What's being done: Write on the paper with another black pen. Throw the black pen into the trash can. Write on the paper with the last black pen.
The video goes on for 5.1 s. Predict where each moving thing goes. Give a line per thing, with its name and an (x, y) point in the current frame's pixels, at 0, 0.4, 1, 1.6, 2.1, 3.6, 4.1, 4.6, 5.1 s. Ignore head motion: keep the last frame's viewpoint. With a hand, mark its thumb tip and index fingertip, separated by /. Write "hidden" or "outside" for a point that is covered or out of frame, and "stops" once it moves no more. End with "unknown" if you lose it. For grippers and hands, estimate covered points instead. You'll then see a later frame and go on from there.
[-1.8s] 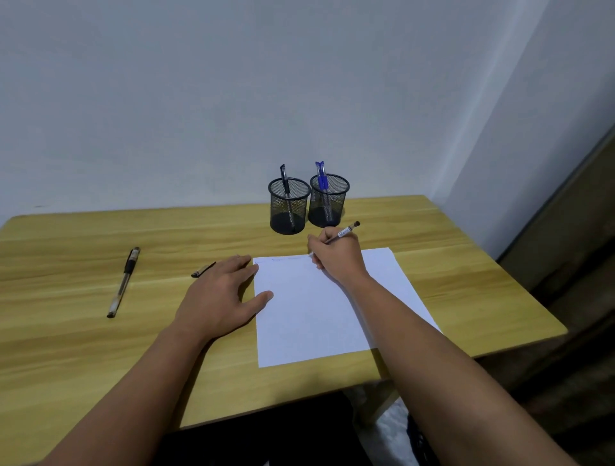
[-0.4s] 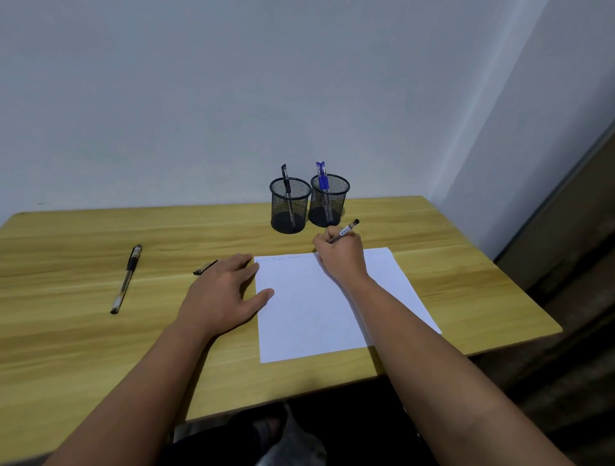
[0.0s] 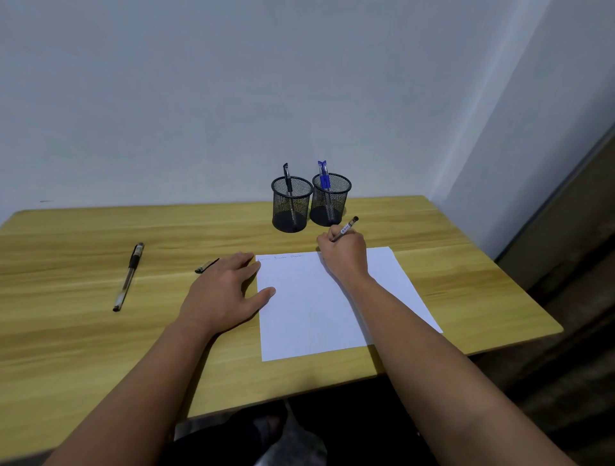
black pen with white label: (339, 234) (342, 233) (377, 198) (305, 228) (279, 244) (561, 424) hidden hidden hidden
black pen with clear barrel: (129, 278) (129, 278) (129, 278) (129, 278) (129, 278) (129, 278) (129, 278) (129, 278) (144, 273)
pen cap with black clip: (207, 266) (207, 266) (207, 266) (214, 265) (234, 246) hidden hidden hidden hidden
left hand: (270, 290)/(258, 265) (270, 290)/(258, 264) (265, 279)/(260, 260) (210, 261)/(212, 261) (227, 249)/(236, 244) (535, 325)/(499, 314) (533, 322)/(508, 302) (449, 279)/(427, 258) (158, 250)/(154, 240)
right hand: (328, 241)/(337, 249) (333, 237)/(334, 248) (344, 188)/(353, 208) (297, 225)/(292, 225) (283, 247)/(282, 244) (552, 432)/(552, 438) (585, 412)/(581, 419) (505, 286)/(500, 298) (225, 235)/(229, 247)

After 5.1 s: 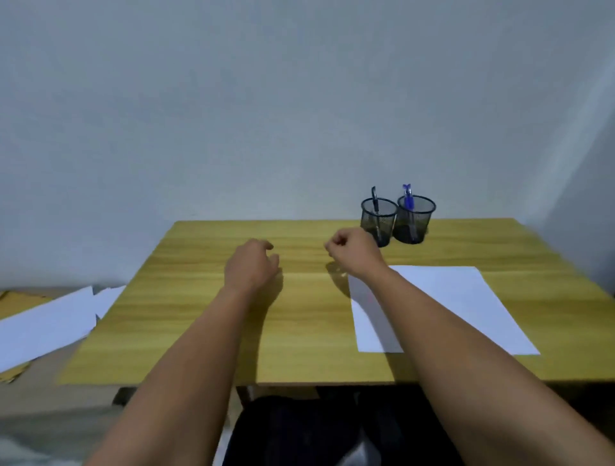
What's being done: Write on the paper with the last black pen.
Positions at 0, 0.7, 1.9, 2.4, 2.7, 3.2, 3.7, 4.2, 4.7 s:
black pen with clear barrel: (265, 270) (277, 269) (430, 233) (448, 246) (440, 249) (442, 255) (441, 255) (444, 255) (446, 255)
pen cap with black clip: hidden (261, 255) (344, 259) (311, 265) (294, 268) stops
left hand: (277, 255)/(272, 247) (253, 261)/(262, 250) (345, 261)/(343, 272) (315, 262)/(310, 248) (366, 287)/(354, 266) stops
right hand: (328, 246)/(332, 256) (276, 273)/(289, 270) (417, 229)/(409, 230) (426, 236)/(425, 246) (412, 241)/(420, 262) (421, 255)/(431, 271) (420, 256)/(432, 271) (426, 258)/(438, 268) (431, 257)/(444, 267)

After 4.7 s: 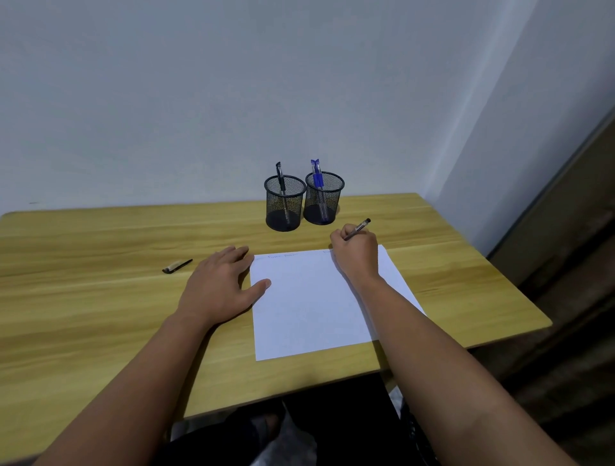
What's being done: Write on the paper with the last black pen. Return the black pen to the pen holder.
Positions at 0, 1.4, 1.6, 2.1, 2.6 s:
black pen with clear barrel: (352, 234) (313, 222) (278, 244) (274, 247) (304, 168)
pen cap with black clip: (177, 266) (179, 270) (197, 259) (233, 250) (293, 137)
left hand: (266, 282)/(251, 255) (174, 269)/(174, 270) (194, 260)/(199, 260) (224, 250)/(231, 250) (266, 171)/(263, 147)
right hand: (339, 237)/(350, 248) (313, 217)/(306, 220) (283, 246)/(283, 244) (281, 251)/(280, 249) (302, 184)/(305, 178)

